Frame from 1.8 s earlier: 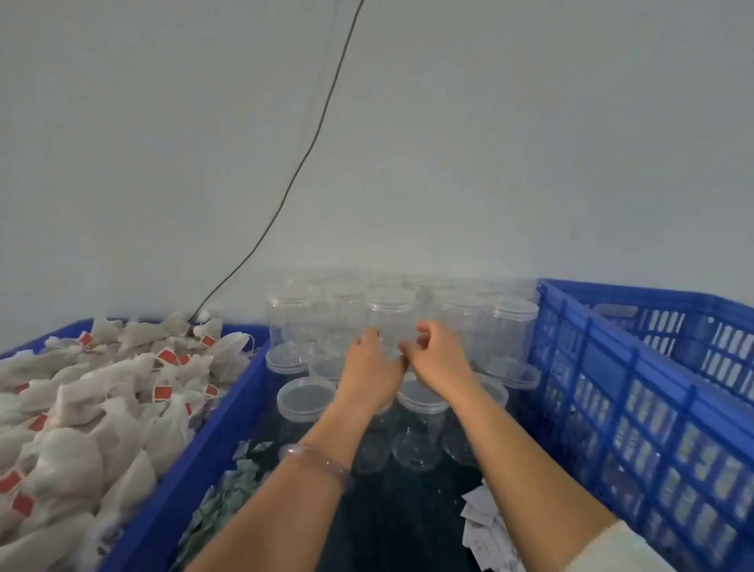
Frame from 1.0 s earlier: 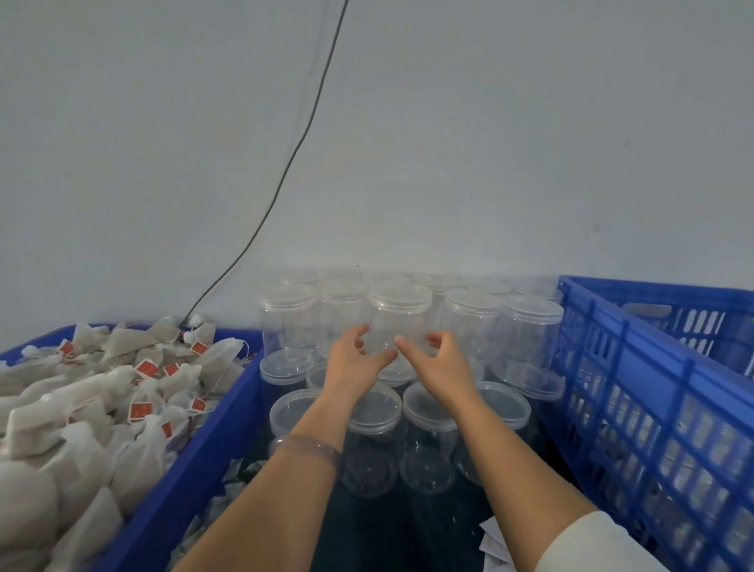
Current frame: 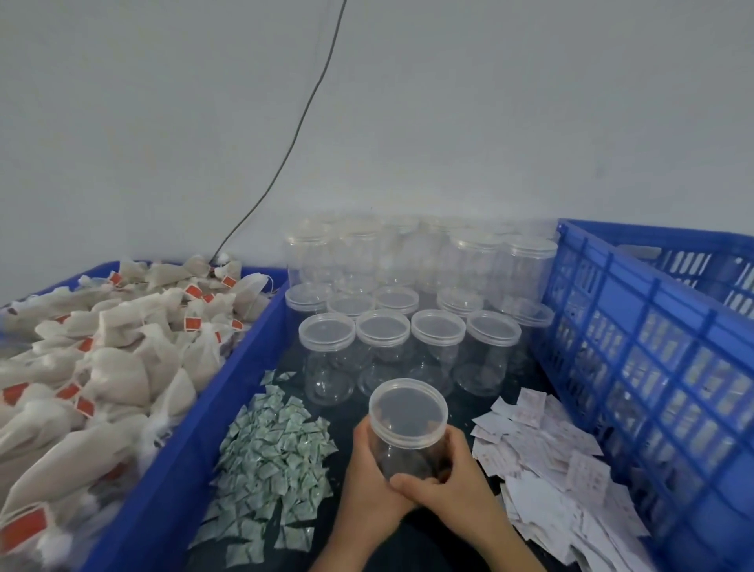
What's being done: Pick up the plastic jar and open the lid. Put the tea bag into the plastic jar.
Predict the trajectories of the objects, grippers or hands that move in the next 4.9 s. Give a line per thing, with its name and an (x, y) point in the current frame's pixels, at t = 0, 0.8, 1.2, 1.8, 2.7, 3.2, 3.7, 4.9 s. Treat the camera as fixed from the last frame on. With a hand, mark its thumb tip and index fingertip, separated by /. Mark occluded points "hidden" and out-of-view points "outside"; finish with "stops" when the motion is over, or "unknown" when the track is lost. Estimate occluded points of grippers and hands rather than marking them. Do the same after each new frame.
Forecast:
clear plastic jar: (408, 445) (394, 457) (389, 450) (398, 466) (392, 460) (374, 448) (377, 449) (350, 483)
clear round jar lid: (408, 410) (395, 418) (391, 417) (399, 424) (393, 420) (442, 429) (430, 448) (421, 454)
left hand: (444, 490)/(391, 416) (419, 507)/(392, 419) (416, 470)/(414, 431) (435, 500)/(398, 411) (431, 493)/(390, 402) (407, 486)/(362, 398) (409, 486)/(363, 398) (274, 391)/(274, 357)
right hand: (390, 494)/(416, 424) (366, 458)/(373, 390) (348, 438)/(368, 377) (345, 431)/(380, 356) (351, 462)/(370, 354) (440, 406)/(429, 399) (431, 443)/(434, 434) outside

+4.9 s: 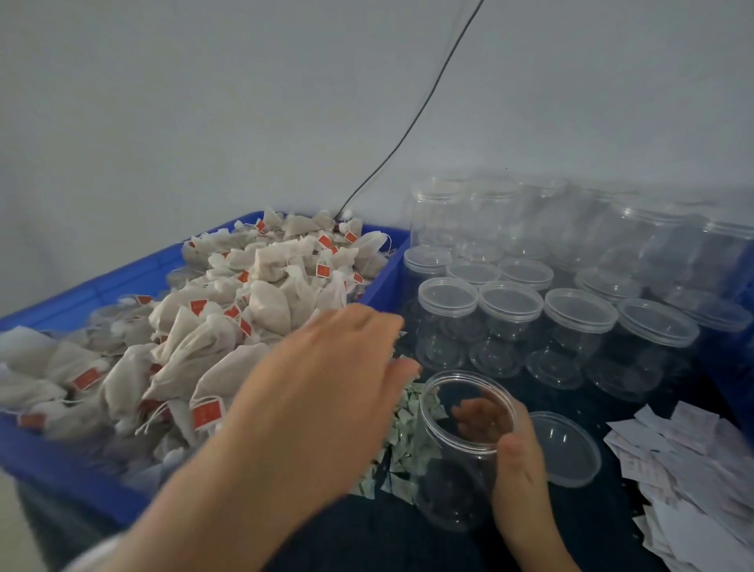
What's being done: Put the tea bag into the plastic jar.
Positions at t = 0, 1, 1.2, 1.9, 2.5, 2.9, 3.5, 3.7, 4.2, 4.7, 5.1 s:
clear plastic jar: (461, 453) (405, 449) (411, 459) (407, 455) (407, 453) (408, 462) (412, 467) (404, 466) (405, 454) stops
white tea bag with red tag: hidden (397, 353) (409, 401) (403, 480) (403, 476) (404, 478) hidden hidden hidden hidden hidden
white tea bag with red tag: hidden hidden hidden (290, 371) (306, 307) (403, 392) (418, 443) (408, 447) stops
left hand: (423, 342)/(414, 309) (396, 323)/(409, 330) (409, 373)/(422, 378) (290, 377)/(314, 355) (312, 254)/(333, 252) (414, 343)/(440, 332) (434, 414)/(467, 408) (440, 420)/(461, 401) (344, 314)/(370, 320) (279, 383)/(287, 382) (264, 353)/(306, 363)
right hand: outside/(455, 541) (387, 461)/(410, 379) (375, 510)/(413, 384) (377, 512)/(409, 390) (374, 504)/(406, 388) (379, 509)/(410, 393) (377, 508)/(393, 409) (368, 519)/(384, 420) (370, 517)/(403, 393) (366, 514)/(402, 390) (370, 519)/(405, 393)

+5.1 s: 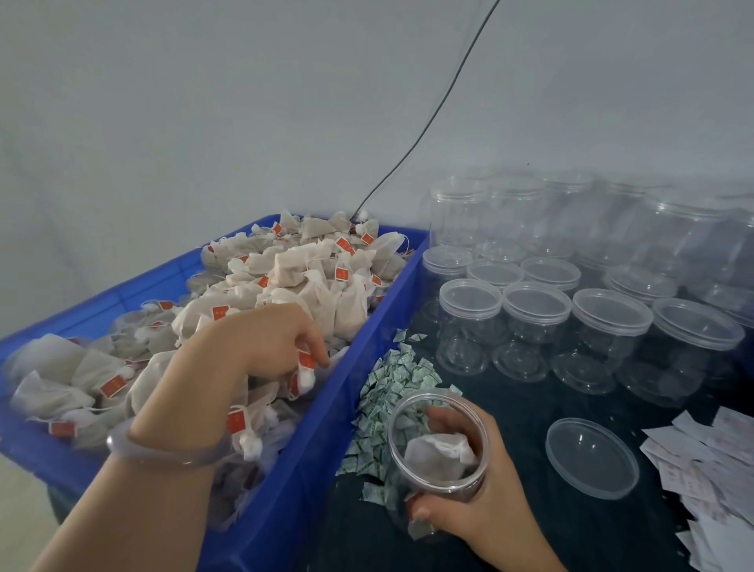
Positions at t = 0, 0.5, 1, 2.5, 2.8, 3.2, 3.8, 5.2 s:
white tea bag with red tag: (297, 380) (299, 381) (309, 365) (441, 459) (434, 453) (432, 452) (431, 452) hidden
white tea bag with red tag: (292, 312) (292, 312) (292, 312) (292, 312) (292, 312) (291, 317) (409, 338) (432, 456)
left hand: (286, 359)/(330, 369) (326, 369)/(318, 370) (314, 342)/(351, 338) (456, 457)/(454, 443) (462, 389)/(465, 392) (288, 321)/(288, 300) (408, 343)/(406, 328) (328, 287)/(312, 262)
right hand: (402, 535)/(432, 401) (402, 528)/(431, 401) (398, 529)/(430, 398) (399, 504)/(434, 396) (403, 519)/(426, 405) (407, 535)/(424, 414) (398, 508)/(427, 398) (398, 532)/(425, 402)

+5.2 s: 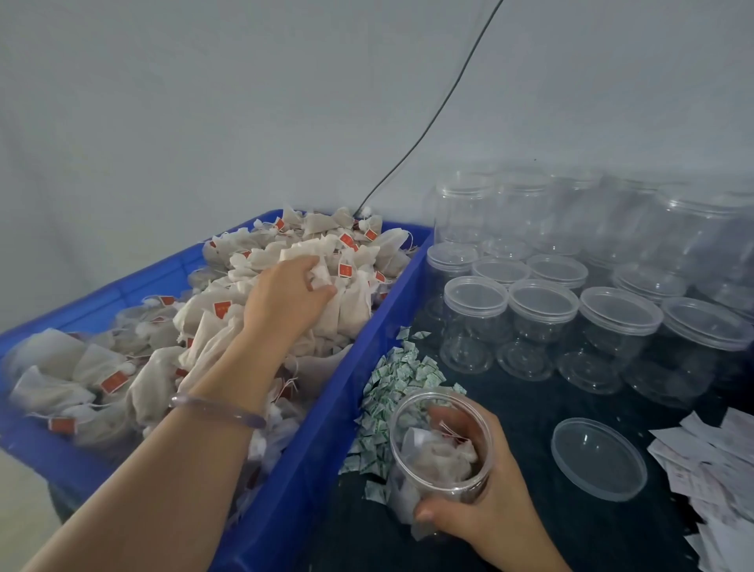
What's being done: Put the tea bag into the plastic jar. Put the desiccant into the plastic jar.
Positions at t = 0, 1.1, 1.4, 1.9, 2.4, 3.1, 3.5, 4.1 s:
clear plastic jar: (437, 463) (439, 472) (463, 455) (547, 479) (556, 488) (556, 485) (557, 471) (560, 437)
white tea bag with red tag: (322, 289) (449, 461) (479, 445) (559, 473) (572, 485) (569, 480) (569, 470) (571, 436)
small green desiccant packet: hidden hidden hidden hidden (428, 420) (489, 436) (539, 448) (557, 424)
left hand: (332, 284)/(316, 258) (472, 440)/(476, 434) (493, 379)/(505, 367) (456, 368)/(460, 346) (436, 418)/(432, 410) (574, 429)/(572, 395) (537, 405)/(549, 414) (580, 451)/(536, 386)
right hand: (403, 533)/(431, 401) (405, 501)/(431, 391) (438, 497)/(465, 392) (521, 521)/(542, 411) (529, 545)/(553, 426) (529, 517)/(557, 425) (521, 499)/(553, 416) (588, 437)/(594, 381)

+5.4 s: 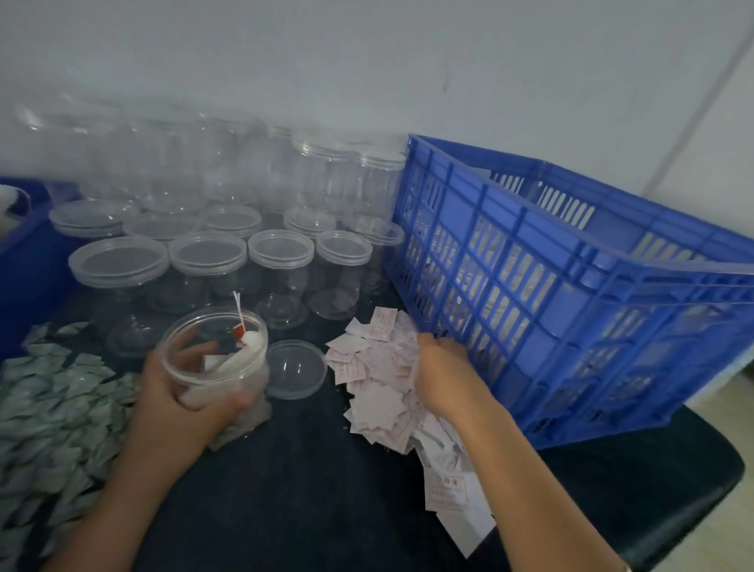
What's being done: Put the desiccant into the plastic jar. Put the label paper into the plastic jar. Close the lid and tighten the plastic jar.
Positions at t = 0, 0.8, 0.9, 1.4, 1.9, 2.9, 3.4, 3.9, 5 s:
clear plastic jar: (220, 375) (224, 373) (220, 374) (214, 375) (214, 377) (204, 381) (205, 387) (218, 381) (230, 378)
clear round jar lid: (292, 369) (292, 369) (292, 369) (286, 364) (238, 296) (186, 341) (190, 345) (204, 344) (218, 343)
white printed label paper: hidden (225, 291) (204, 325) (192, 351) (188, 353) (188, 350) hidden hidden hidden
left hand: (253, 400)/(213, 324) (269, 392)/(206, 330) (265, 390)/(204, 328) (253, 400)/(195, 343) (254, 401)/(195, 339) (254, 394)/(193, 332) (254, 394)/(191, 329) (265, 396)/(208, 333) (274, 382)/(224, 338)
right hand: (430, 378)/(421, 350) (254, 283)/(244, 268) (227, 308)/(220, 287) (263, 377)/(301, 334) (233, 279)/(224, 277) (151, 386)/(157, 290) (153, 380)/(143, 306) (176, 390)/(157, 313) (186, 387)/(170, 316)

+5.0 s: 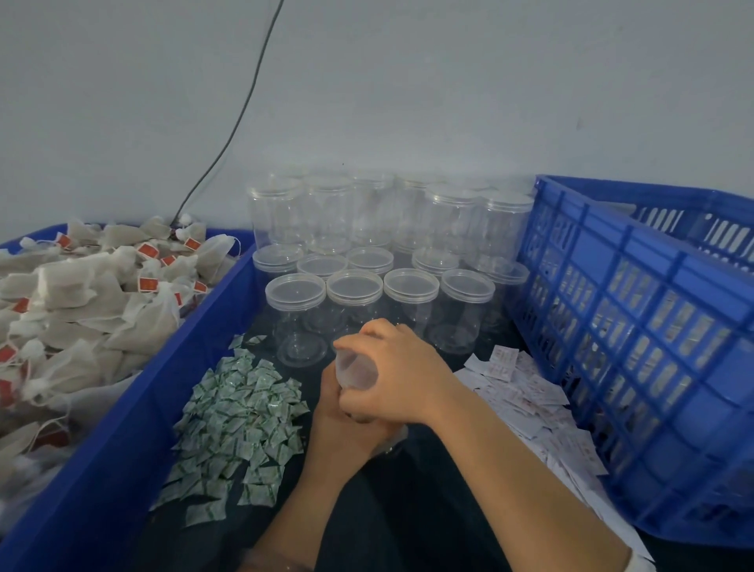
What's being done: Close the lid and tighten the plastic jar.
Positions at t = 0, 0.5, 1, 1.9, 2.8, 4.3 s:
left hand: (403, 404)/(364, 359) (376, 391)/(385, 378) (416, 414)/(368, 360) (410, 416)/(363, 357) (406, 412)/(359, 353) (405, 414)/(372, 367)
right hand: (340, 395)/(330, 337) (332, 377)/(349, 323) (334, 390)/(353, 324) (336, 387)/(361, 329) (351, 399)/(339, 330) (323, 383)/(341, 338)

